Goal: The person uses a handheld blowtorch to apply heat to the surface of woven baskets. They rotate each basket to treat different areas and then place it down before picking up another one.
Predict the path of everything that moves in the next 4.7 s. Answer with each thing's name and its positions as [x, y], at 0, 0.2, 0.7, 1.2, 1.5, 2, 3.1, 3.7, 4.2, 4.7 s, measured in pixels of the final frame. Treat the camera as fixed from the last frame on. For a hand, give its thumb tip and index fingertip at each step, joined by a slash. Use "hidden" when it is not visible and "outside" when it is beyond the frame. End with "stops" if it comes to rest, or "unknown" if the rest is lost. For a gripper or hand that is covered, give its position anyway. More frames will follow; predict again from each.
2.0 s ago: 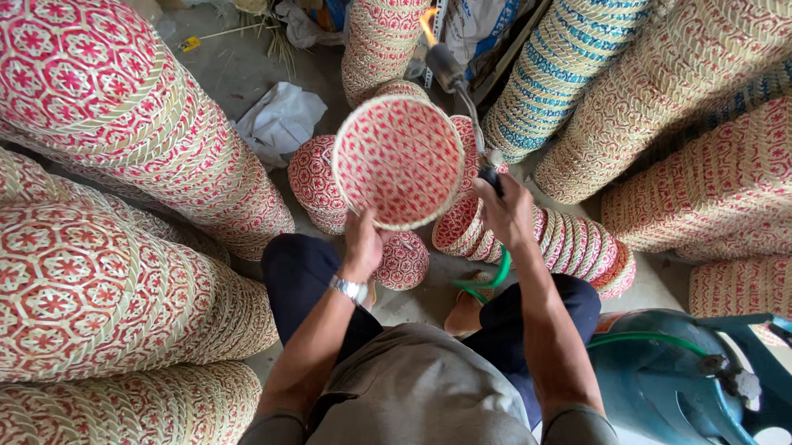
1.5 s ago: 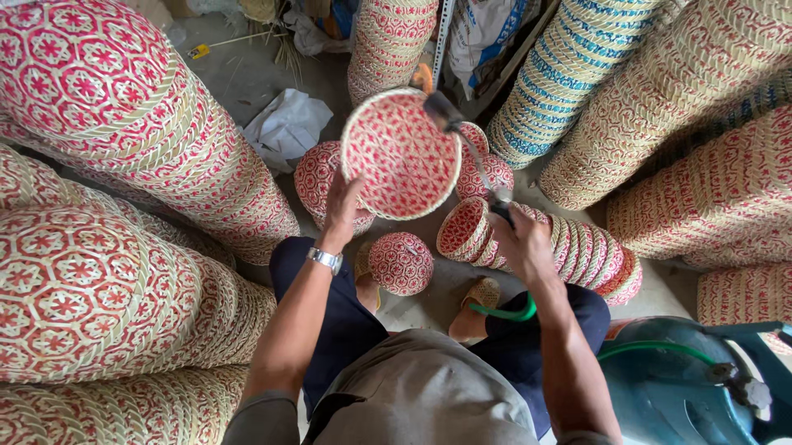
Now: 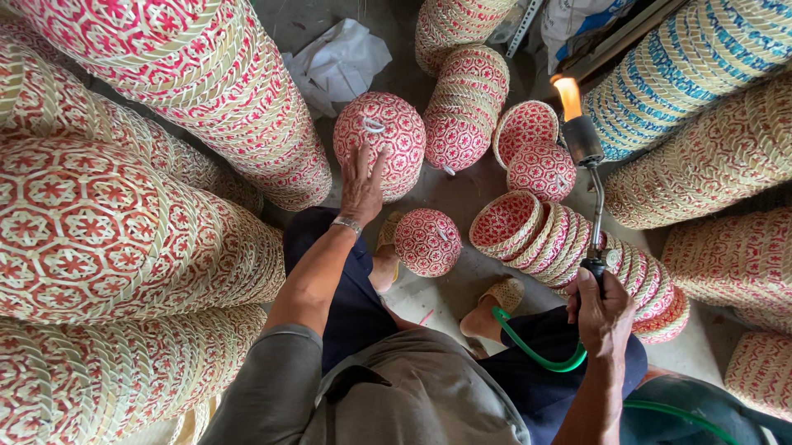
gas blowtorch with green hose: [598, 198] [597, 199] [591, 201] [590, 179] [573, 178] [566, 181] [567, 260] [586, 258] [612, 234] [647, 211]
red patterned woven basket: [379, 136] [379, 134] [384, 131] [363, 143] stops
red patterned woven basket: [427, 242] [427, 242] [427, 242] [427, 242] [427, 242] [419, 250] [451, 87] [446, 64] [446, 114] [465, 150]
left hand: [374, 180]/[381, 145] [387, 164]/[361, 122] [384, 127]/[379, 119] [390, 155]/[378, 132] [429, 251]/[444, 236] [429, 254]/[429, 252] [401, 90]/[410, 98] [397, 89]/[404, 81] [414, 130]/[415, 105] [439, 190]/[439, 154]
right hand: [584, 268]/[573, 287] [583, 270]/[574, 288] [578, 264]/[571, 281] [576, 243]/[572, 259] [563, 236]/[559, 245] [554, 235]/[553, 240] [594, 339]/[589, 361] [606, 328]/[592, 350] [626, 297]/[610, 319] [611, 279]/[608, 292]

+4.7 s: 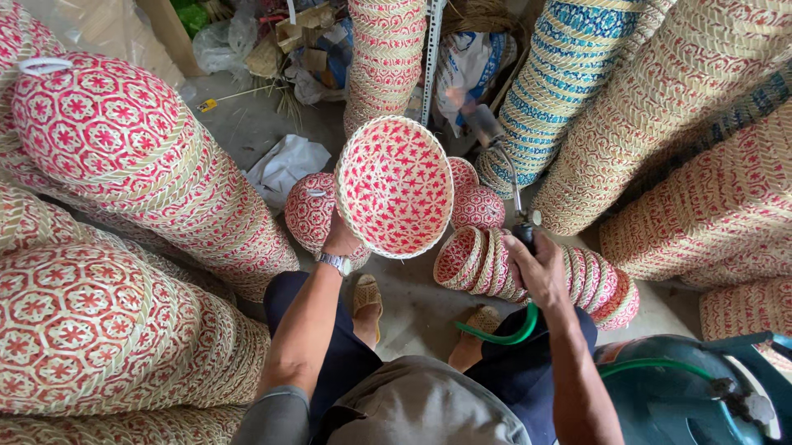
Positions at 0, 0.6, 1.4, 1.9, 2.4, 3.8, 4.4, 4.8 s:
gas blowtorch with green hose: [512, 183] [518, 172] [460, 223] [448, 221] [494, 184] [419, 226] [414, 240] [417, 241]
red patterned woven basket: [395, 187] [442, 241] [423, 214] [415, 208] [423, 207] [399, 203] [372, 183] [365, 178]
left hand: [378, 219]/[370, 192] [365, 199]/[390, 197] [386, 208]/[383, 191] [372, 213]/[372, 200] [391, 237]/[380, 218] [372, 237]/[364, 219] [361, 230]/[340, 213] [359, 230]/[334, 210]
right hand: [508, 238]/[515, 251] [501, 233]/[514, 236] [486, 271]/[499, 269] [469, 265]/[476, 259] [473, 239]/[487, 246] [447, 271]/[452, 261] [440, 271]/[448, 263] [446, 277]/[455, 273]

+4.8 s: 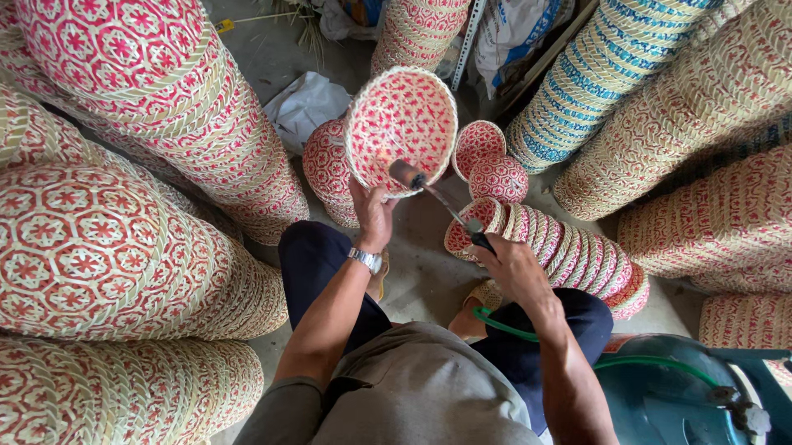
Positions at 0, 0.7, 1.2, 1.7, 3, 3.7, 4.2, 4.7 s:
gas blowtorch with green hose: [447, 208] [490, 196] [461, 191] [528, 204] [528, 202] [527, 207] [570, 172] [502, 202]
red patterned woven basket: [401, 132] [403, 136] [440, 157] [406, 146] [398, 150] [415, 144] [423, 142] [427, 146]
left hand: [384, 188]/[359, 163] [383, 181]/[372, 165] [400, 185]/[400, 174] [353, 139]/[356, 147] [396, 96]/[395, 85] [406, 126]/[391, 109] [393, 122]/[400, 111] [406, 144]/[413, 136]
right hand: [473, 249]/[482, 246] [500, 254]/[509, 257] [481, 243]/[492, 245] [546, 259]/[540, 281] [561, 254]/[559, 275] [557, 261]/[560, 284] [582, 233]/[579, 253] [536, 252]/[541, 264]

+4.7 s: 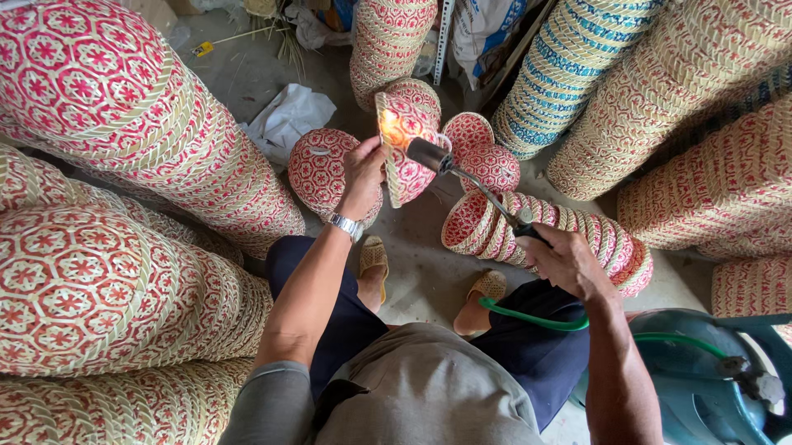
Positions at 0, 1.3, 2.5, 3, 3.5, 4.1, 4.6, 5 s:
gas blowtorch with green hose: [484, 194] [510, 168] [498, 183] [500, 186] [484, 172] [501, 188] [462, 180] [501, 180]
red patterned woven basket: [406, 146] [368, 157] [359, 121] [357, 124] [375, 148] [366, 136] [380, 134] [363, 147]
left hand: [385, 146]/[391, 137] [299, 150]/[309, 137] [295, 145]/[305, 134] [289, 127]/[302, 124] [326, 141]/[336, 142] [318, 141]/[326, 139] [344, 145]/[345, 135] [308, 157]/[314, 147]
right hand: [521, 241]/[528, 253] [558, 217]/[562, 237] [535, 232]/[539, 247] [546, 234]/[546, 250] [529, 218]/[530, 231] [537, 236]/[545, 255] [507, 230]/[511, 231] [536, 227]/[540, 246]

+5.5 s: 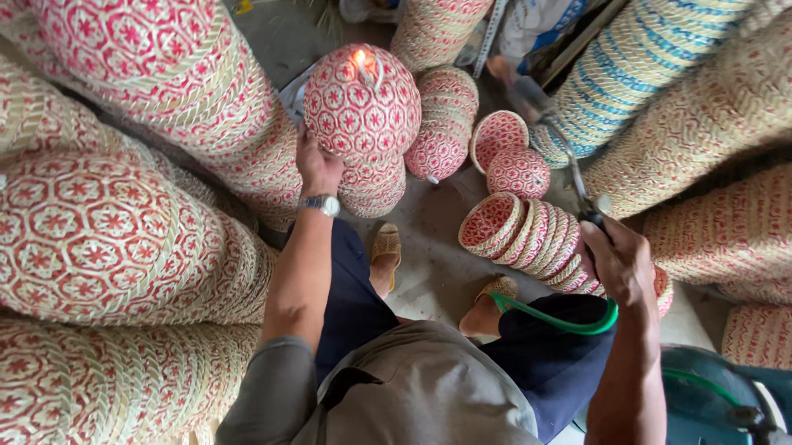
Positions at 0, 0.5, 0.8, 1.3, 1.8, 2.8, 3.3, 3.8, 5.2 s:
gas blowtorch with green hose: [569, 155] [559, 168] [551, 164] [540, 168] [552, 149] [547, 161] [542, 168] [549, 162] [542, 191]
red patterned woven basket: [363, 105] [348, 139] [353, 145] [366, 134] [359, 159] stops
red patterned woven basket: [490, 224] [490, 224] [490, 224] [490, 224] [490, 224] [451, 258] [470, 220] [475, 210] [381, 99]
red patterned woven basket: hidden hidden hidden hidden [504, 192] [485, 249] [519, 201] [521, 207] [492, 261]
left hand: [310, 128]/[310, 113] [310, 167]/[311, 158] [324, 157]/[314, 154] [387, 148]/[348, 113] [424, 196]/[410, 168] [461, 252]/[456, 255] [485, 219]/[479, 229] [492, 216]/[491, 228] [295, 78]/[321, 72]
right hand: [586, 226]/[583, 235] [575, 233]/[569, 250] [568, 229]/[562, 245] [557, 227]/[551, 243] [559, 207]/[554, 222] [547, 214]/[547, 223] [516, 215]/[536, 222] [501, 225]/[557, 215] [564, 264]/[575, 278]

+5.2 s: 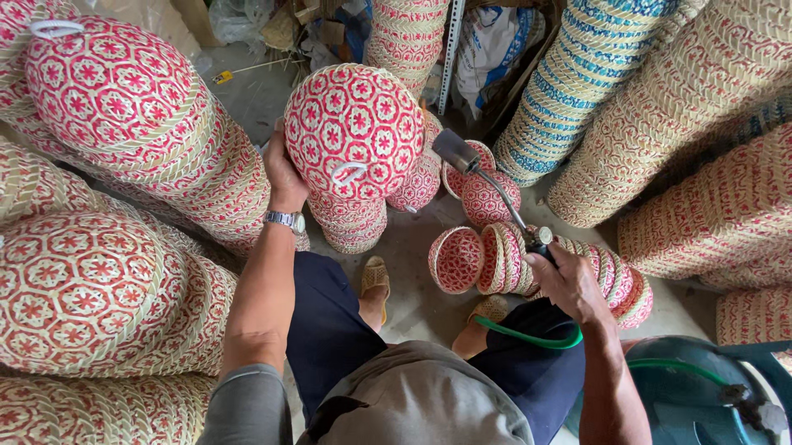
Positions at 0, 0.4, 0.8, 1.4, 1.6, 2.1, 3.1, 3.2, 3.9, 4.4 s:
gas blowtorch with green hose: [502, 198] [481, 209] [469, 218] [505, 199] [505, 193] [494, 187] [495, 184] [495, 172] [468, 197] [504, 198]
red patterned woven basket: [354, 132] [351, 117] [355, 107] [356, 118] [358, 134] [363, 134] [384, 136] [393, 138] [371, 130] [374, 132]
left hand: [276, 122]/[299, 114] [278, 129]/[298, 113] [290, 133]/[313, 117] [277, 114]/[298, 104] [295, 110]/[306, 126] [310, 125]/[320, 137] [350, 150]/[360, 146] [364, 158]/[374, 151] [340, 147]/[348, 137] [310, 144]/[326, 134]
right hand: [529, 260]/[542, 273] [510, 266]/[519, 281] [497, 273]/[508, 282] [526, 253]/[533, 271] [532, 241]/[542, 260] [525, 241]/[537, 248] [526, 236]/[533, 241] [520, 225]/[532, 233] [505, 250]/[514, 246] [534, 245]/[541, 265]

